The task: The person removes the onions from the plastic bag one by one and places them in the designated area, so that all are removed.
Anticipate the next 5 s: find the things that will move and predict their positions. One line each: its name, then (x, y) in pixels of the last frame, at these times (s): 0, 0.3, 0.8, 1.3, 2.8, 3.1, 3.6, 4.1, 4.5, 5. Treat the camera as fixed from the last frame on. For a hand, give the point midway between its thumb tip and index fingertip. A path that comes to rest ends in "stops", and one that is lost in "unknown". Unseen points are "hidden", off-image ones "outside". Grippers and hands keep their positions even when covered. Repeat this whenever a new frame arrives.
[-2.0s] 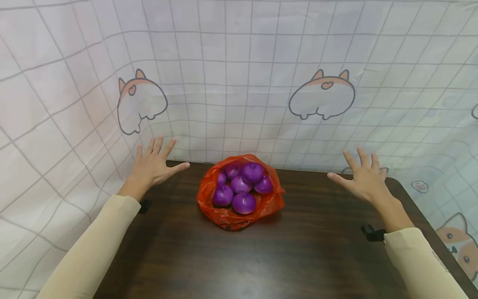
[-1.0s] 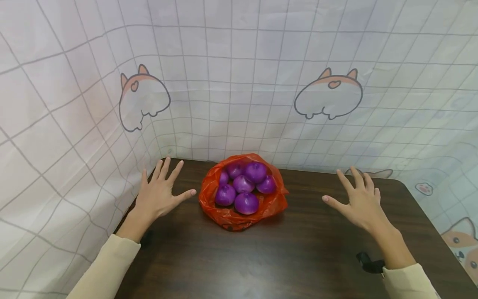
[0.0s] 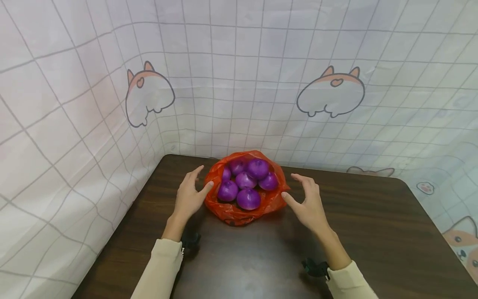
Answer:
purple onion: (258, 169) (258, 169) (258, 169) (258, 169) (254, 169) (255, 169) (258, 168) (279, 167) (295, 166) (306, 170)
right hand: (284, 183) (273, 180) (260, 176) (257, 172) (250, 165) (250, 165) (253, 165) (273, 165) (288, 163) (299, 166)

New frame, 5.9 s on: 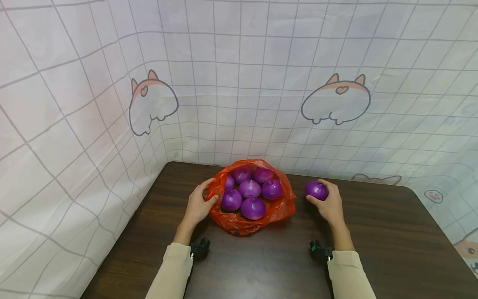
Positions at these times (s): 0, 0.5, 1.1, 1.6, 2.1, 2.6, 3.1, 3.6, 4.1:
right hand: (310, 187) (309, 188) (309, 186) (310, 186) (314, 180) (309, 166) (273, 176) (251, 195) (249, 203)

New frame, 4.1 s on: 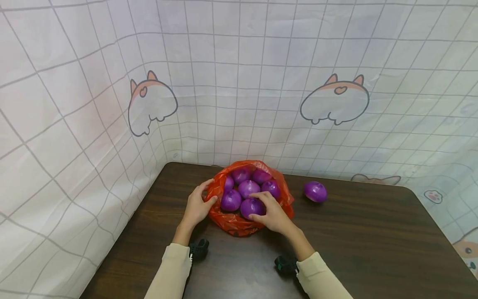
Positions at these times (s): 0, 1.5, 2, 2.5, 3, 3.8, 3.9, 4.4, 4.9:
purple onion: (252, 208) (260, 194) (274, 186) (294, 177) (310, 174) (333, 177) (335, 177) (337, 186) (340, 190)
right hand: (248, 204) (256, 193) (270, 183) (291, 176) (306, 172) (328, 173) (329, 174) (332, 181) (334, 185)

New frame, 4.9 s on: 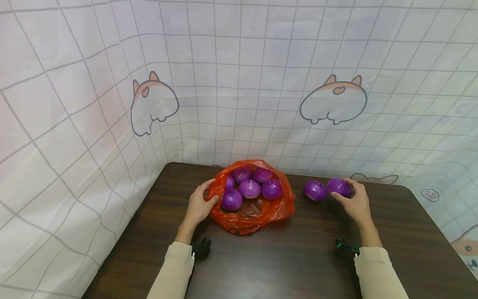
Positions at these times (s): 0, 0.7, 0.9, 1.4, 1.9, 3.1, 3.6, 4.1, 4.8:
right hand: (333, 184) (331, 186) (331, 186) (332, 186) (328, 174) (267, 180) (256, 183) (259, 183) (262, 184)

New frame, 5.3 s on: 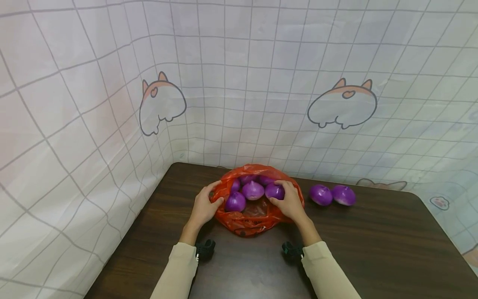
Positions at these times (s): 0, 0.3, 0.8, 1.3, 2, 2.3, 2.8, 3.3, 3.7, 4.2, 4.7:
purple onion: (275, 192) (275, 193) (275, 192) (275, 191) (274, 186) (275, 184) (285, 182) (298, 181) (311, 183) (335, 191) (356, 194)
right hand: (271, 189) (272, 189) (272, 189) (272, 189) (272, 185) (274, 182) (283, 180) (295, 180) (307, 181) (330, 189) (351, 191)

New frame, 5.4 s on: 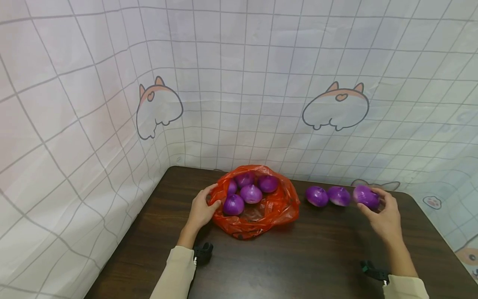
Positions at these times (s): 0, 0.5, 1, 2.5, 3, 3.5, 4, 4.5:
right hand: (360, 194) (363, 197) (361, 199) (359, 197) (372, 191) (338, 177) (280, 189) (256, 194)

